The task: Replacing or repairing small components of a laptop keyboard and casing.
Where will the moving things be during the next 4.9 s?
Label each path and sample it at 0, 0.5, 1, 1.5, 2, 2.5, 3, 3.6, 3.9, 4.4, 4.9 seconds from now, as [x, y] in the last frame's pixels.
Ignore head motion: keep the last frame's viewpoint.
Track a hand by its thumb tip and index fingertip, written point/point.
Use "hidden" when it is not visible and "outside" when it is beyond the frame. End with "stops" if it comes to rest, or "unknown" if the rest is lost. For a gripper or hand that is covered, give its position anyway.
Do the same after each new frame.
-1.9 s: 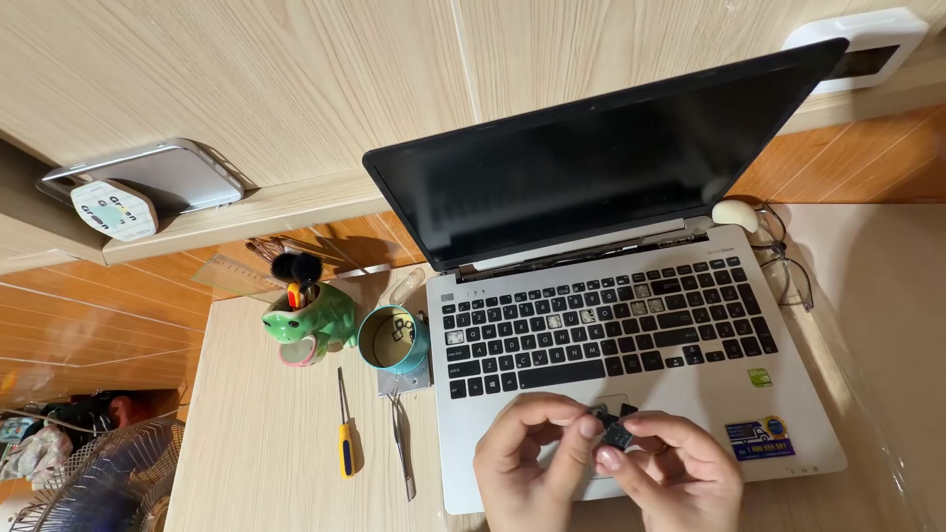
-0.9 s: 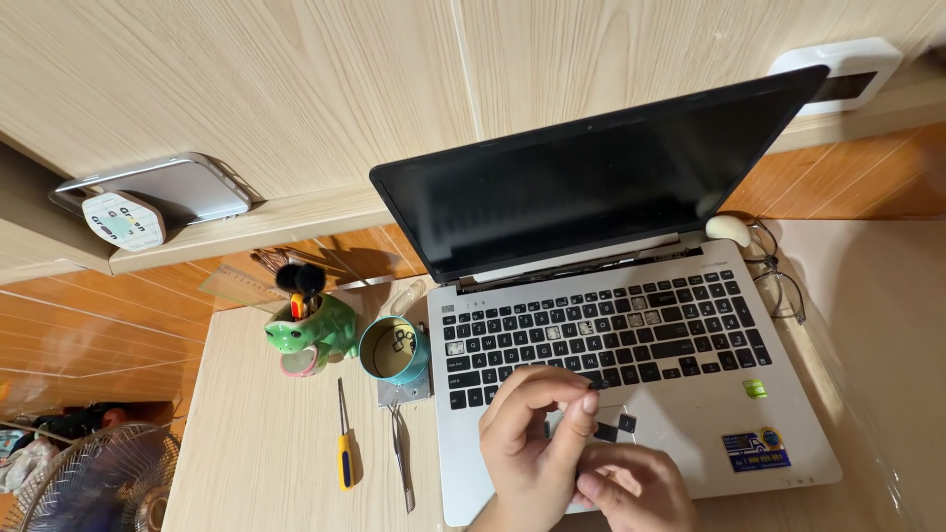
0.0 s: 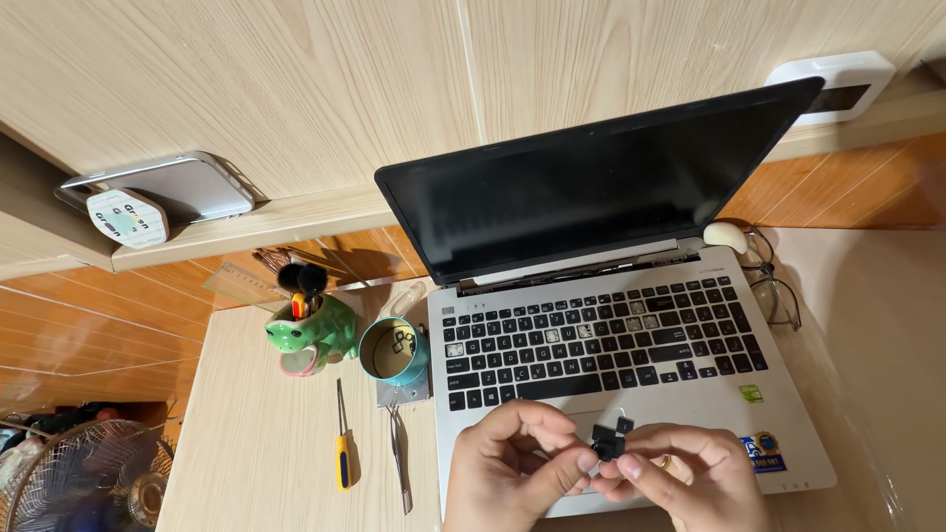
small square black keycap: [608, 446] [607, 447] [606, 448] [605, 448] [607, 446] [607, 449] [610, 458] [619, 461] [622, 464] [621, 456] [626, 437]
left hand: [587, 457]/[572, 430] [592, 460]/[576, 436] [594, 463]/[579, 436] [595, 458]/[586, 453] [597, 456]/[592, 448] [604, 460]/[585, 431] [602, 472]/[584, 426] [596, 465]/[607, 446] [605, 469]/[605, 456] [612, 461]/[601, 459] [609, 447]/[612, 441]
right hand: [626, 459]/[618, 449] [626, 461]/[624, 453] [625, 464]/[623, 454] [623, 465]/[623, 452] [620, 463]/[620, 448] [622, 466]/[620, 451] [629, 472]/[623, 459] [634, 474]/[629, 459] [633, 477]/[629, 467] [630, 472]/[636, 474] [636, 446]/[643, 448]

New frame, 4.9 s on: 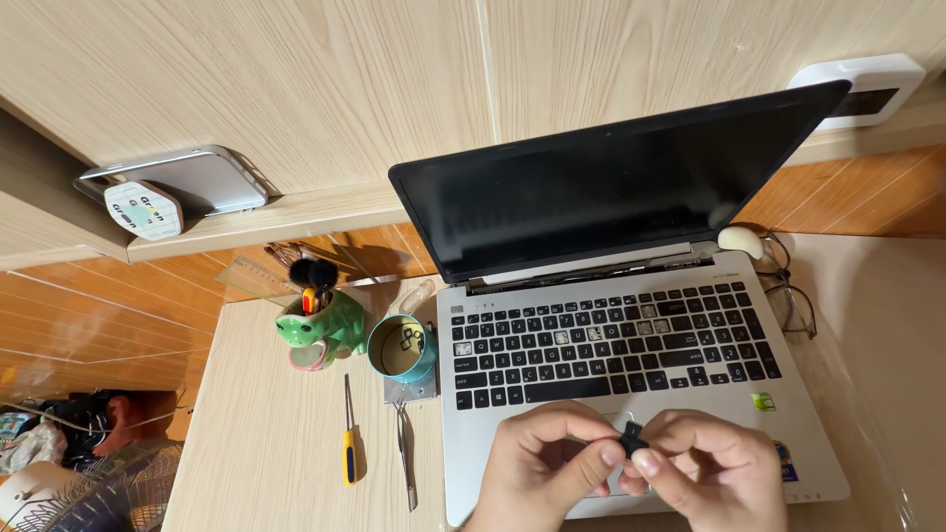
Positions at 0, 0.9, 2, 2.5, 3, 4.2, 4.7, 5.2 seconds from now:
small square black keycap: [631, 443] [612, 468] [577, 460] [464, 441] [477, 476] [529, 352] [552, 355] [555, 350]
silver laptop top case with keyboard: [624, 371] [624, 371] [624, 371] [619, 386] [628, 397] [648, 464] [630, 415] [612, 400]
left hand: [613, 453]/[617, 447] [595, 465]/[599, 455] [567, 467]/[564, 456] [463, 445]/[463, 442] [476, 480]/[480, 476] [526, 362]/[532, 364] [543, 358]/[546, 351] [550, 354]/[549, 350]
right hand: [641, 454]/[649, 455] [626, 472]/[605, 482] [590, 477]/[592, 456] [793, 396]/[822, 385] [804, 425]/[833, 416] [863, 502]/[863, 487] [813, 450]/[825, 448] [657, 369]/[654, 351]

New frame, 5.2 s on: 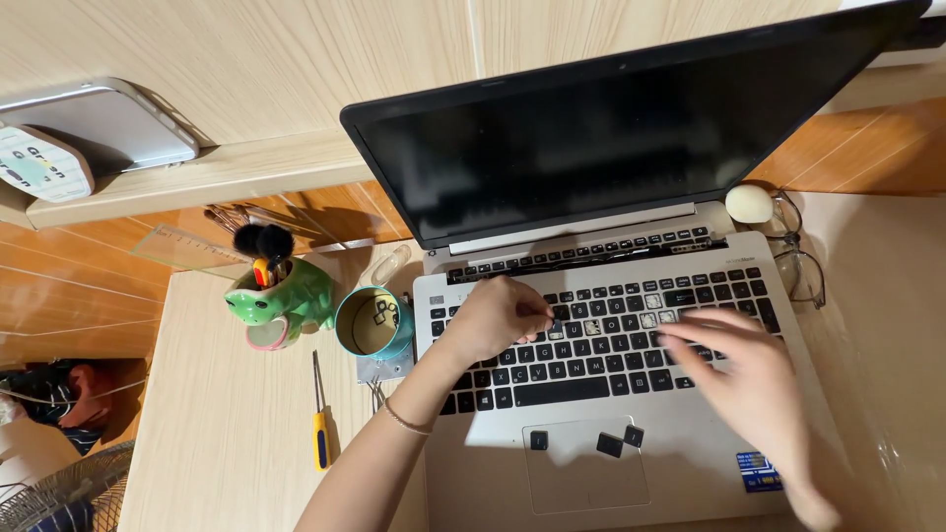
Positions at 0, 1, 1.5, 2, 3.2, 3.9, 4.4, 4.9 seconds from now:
small square black keycap: [553, 319] [555, 333] [553, 341] hidden hidden [541, 342] stops
left hand: [549, 324]/[547, 319] [548, 329]/[545, 319] [531, 374]/[549, 339] [537, 377]/[559, 349] [527, 389]/[547, 345] [510, 372]/[538, 339] [523, 380]/[519, 371] [521, 361]/[557, 333]
right hand: [669, 341]/[666, 321] [580, 338]/[573, 326] [588, 369]/[570, 347] [589, 359]/[575, 352] [586, 379]/[583, 368] [597, 366]/[573, 348] [589, 368]/[577, 355] [603, 370]/[569, 344]

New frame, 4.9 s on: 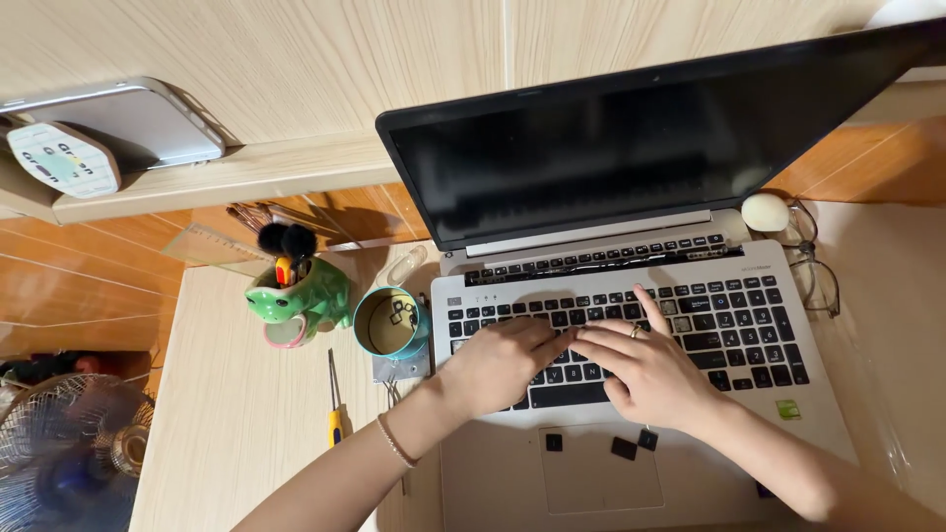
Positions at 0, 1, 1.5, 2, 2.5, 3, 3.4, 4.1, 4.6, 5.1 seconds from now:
wide black keycap: [624, 448] [624, 448] [624, 448] [624, 448] [624, 448] [614, 439] [603, 494] [599, 471] [685, 457] [666, 473]
round teal tin: [390, 322] [390, 322] [390, 322] [390, 322] [390, 322] [390, 322] [390, 322] [390, 322] [375, 328] [486, 458]
left hand: [531, 360]/[568, 333] [507, 379]/[546, 340] [430, 427]/[448, 390] [438, 440]/[455, 405] [492, 466]/[511, 437] [523, 486]/[541, 456] [584, 492]/[593, 469] [521, 469]/[508, 468] [384, 378]/[385, 358] [473, 527]/[479, 490]
right hand: [610, 372]/[577, 345] [602, 374]/[576, 342] [569, 394]/[576, 343] [575, 370]/[572, 342] [627, 388]/[621, 371] [629, 445]/[632, 437] [614, 488]/[616, 487] [616, 480]/[599, 451] [713, 464]/[681, 441] [698, 478]/[658, 459]

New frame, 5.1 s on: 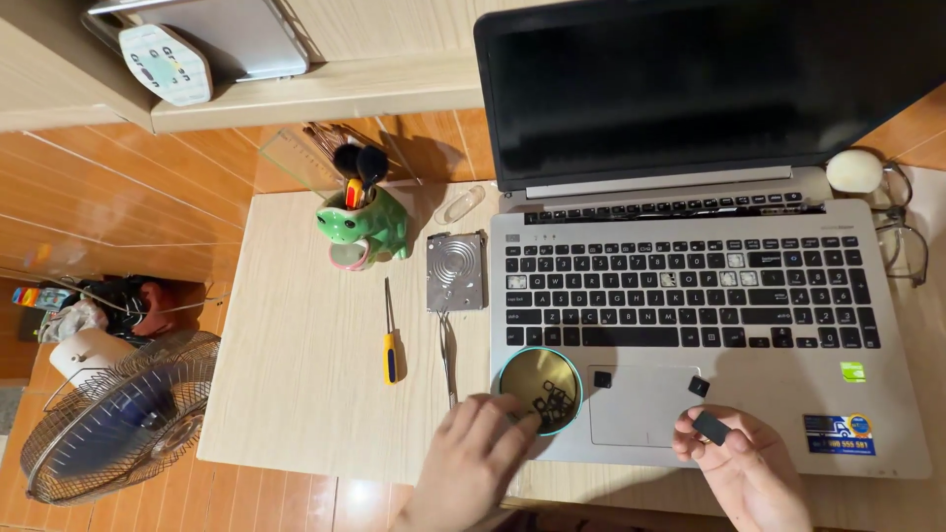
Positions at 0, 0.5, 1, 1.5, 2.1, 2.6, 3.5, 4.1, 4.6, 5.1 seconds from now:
wide black keycap: [711, 427] [702, 430] [705, 428] [712, 427] [651, 468] [672, 467] [709, 451] [720, 458] [728, 453] [677, 359]
left hand: [520, 451]/[529, 418] [543, 411]/[550, 407] [521, 397]/[532, 382] [504, 397]/[518, 387] [526, 399]/[522, 399] [528, 397]/[525, 400] [529, 421]/[525, 420] [531, 414]/[530, 411] [532, 404]/[531, 403] [524, 392]/[538, 386]
right hand: [743, 436]/[700, 416] [732, 441]/[695, 417] [736, 437]/[700, 415] [743, 438]/[707, 413] [663, 489]/[649, 448] [686, 485]/[671, 444] [725, 458]/[704, 427] [734, 464]/[714, 433] [746, 462]/[720, 429] [669, 375]/[677, 343]

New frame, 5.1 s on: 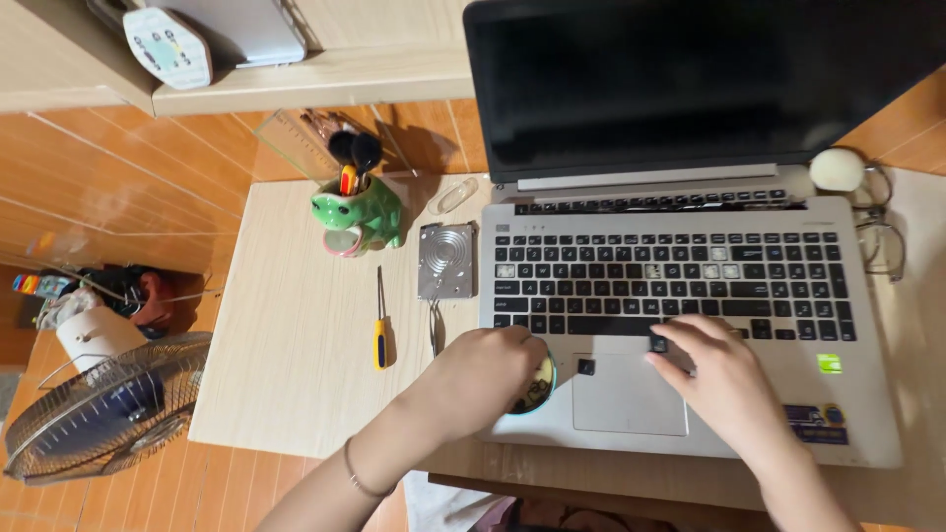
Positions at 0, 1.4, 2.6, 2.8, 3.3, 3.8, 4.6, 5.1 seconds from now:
wide black keycap: [658, 343] hidden hidden hidden hidden [684, 327] hidden hidden
tiny black key hinge clip: hidden [687, 331] [665, 280] [665, 288] [669, 294] [671, 276] [672, 293] [693, 287]
left hand: [510, 372]/[523, 367] [687, 343]/[697, 320] [653, 275]/[660, 268] [659, 277]/[665, 267] [667, 290]/[670, 273] [644, 276]/[652, 259] [657, 296]/[651, 278] [678, 294]/[684, 258]
right hand: [651, 359]/[660, 329] [699, 345]/[690, 334] [691, 293]/[662, 286] [679, 289]/[658, 292] [687, 295]/[658, 284] [690, 286]/[685, 272] [694, 311]/[691, 272] [708, 307]/[704, 270]

